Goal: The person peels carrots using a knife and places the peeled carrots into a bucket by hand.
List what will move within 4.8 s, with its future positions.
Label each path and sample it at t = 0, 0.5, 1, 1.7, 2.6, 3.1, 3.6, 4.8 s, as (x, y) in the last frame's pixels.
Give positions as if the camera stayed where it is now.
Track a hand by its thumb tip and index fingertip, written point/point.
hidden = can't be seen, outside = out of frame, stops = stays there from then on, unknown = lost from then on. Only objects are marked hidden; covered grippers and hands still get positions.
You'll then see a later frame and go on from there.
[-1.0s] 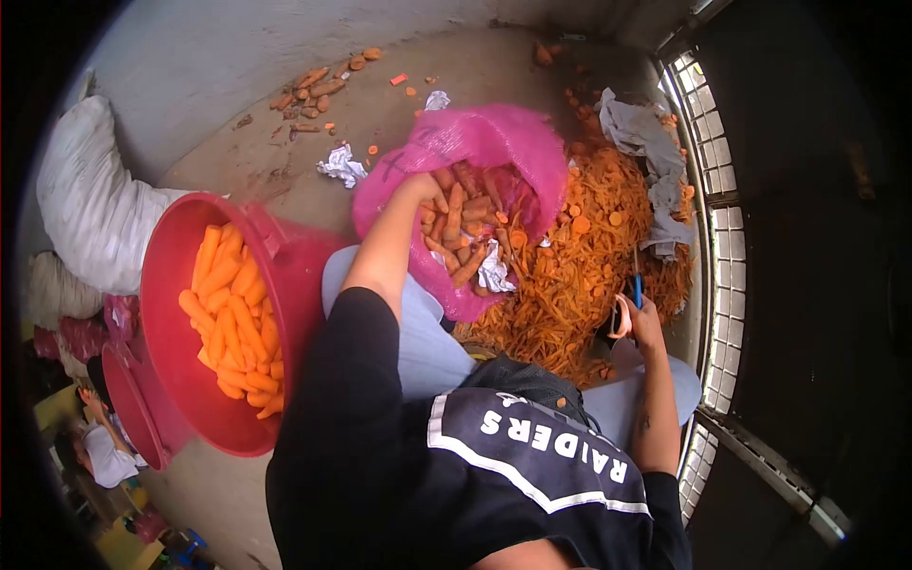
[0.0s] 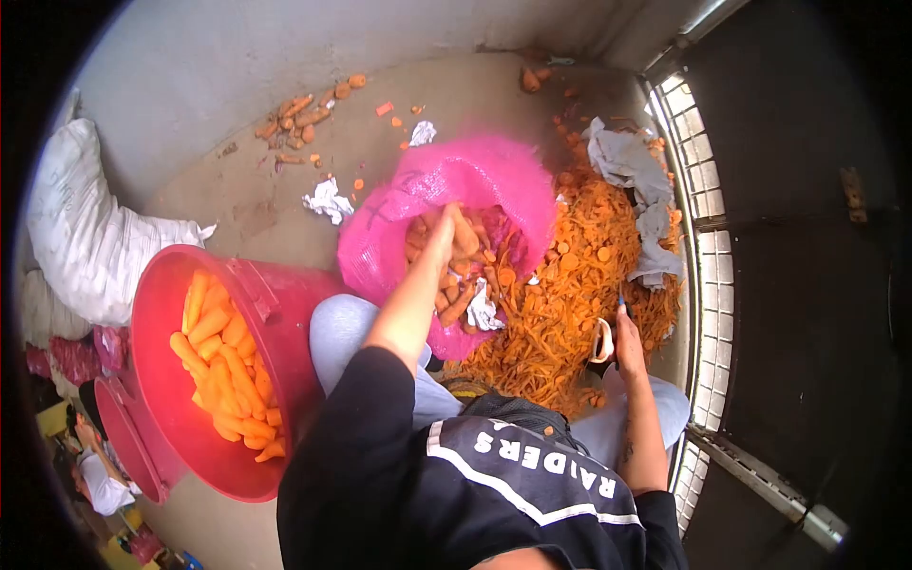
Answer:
carrot: (463, 232) (572, 303) (616, 346) (588, 312) (532, 323) (527, 342) (540, 361) (539, 338)
blue-handled knife: (623, 304) (623, 359) (643, 383) hidden (587, 287) (558, 283) (552, 281) (627, 281)
pale pink peeler: (601, 341) (589, 418) (606, 444) (630, 359) (541, 383) (533, 381) (537, 389) (574, 381)
left hand: (452, 206)/(454, 206) (558, 308)/(564, 298) (596, 340)/(598, 344) (624, 300)/(609, 301) (529, 303)/(562, 309) (531, 319)/(550, 336) (546, 332)/(573, 343) (542, 317)/(570, 320)
right hand: (620, 305)/(605, 326) (625, 365)/(594, 386) (649, 397)/(609, 420) (670, 337)/(633, 341) (590, 334)/(622, 311) (588, 333)/(605, 299) (577, 334)/(598, 298) (622, 339)/(646, 310)

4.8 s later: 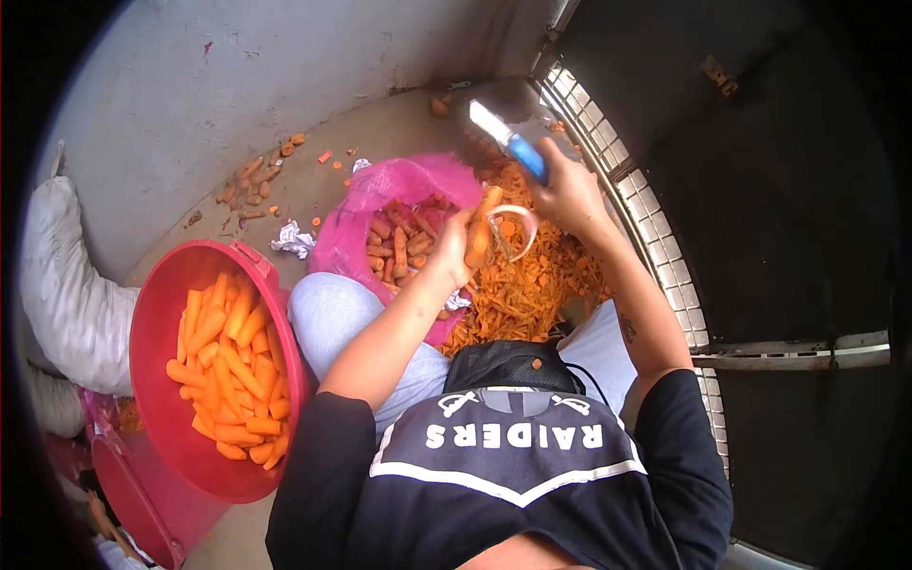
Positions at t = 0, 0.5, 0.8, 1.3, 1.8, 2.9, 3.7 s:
carrot: (482, 228) (486, 226) (504, 255) (496, 229) (488, 226) (502, 228) (517, 239)
blue-handled knife: (512, 141) (479, 164) (521, 138) (609, 109) (484, 162) (603, 99) (603, 106)
pale pink peeler: (513, 229) (496, 247) (529, 215) (579, 170) (496, 247) (578, 160) (580, 165)
left hand: (475, 204)/(497, 203) (475, 207)/(498, 208) (499, 222)/(516, 235) (491, 204)/(514, 212) (484, 213)/(505, 217) (497, 211)/(515, 221) (505, 215)/(520, 234)
right hand: (528, 179)/(536, 158) (512, 190)/(513, 170) (547, 169)/(551, 149) (607, 144)/(618, 132) (513, 193)/(517, 172) (607, 128)/(618, 121) (607, 142)/(623, 131)

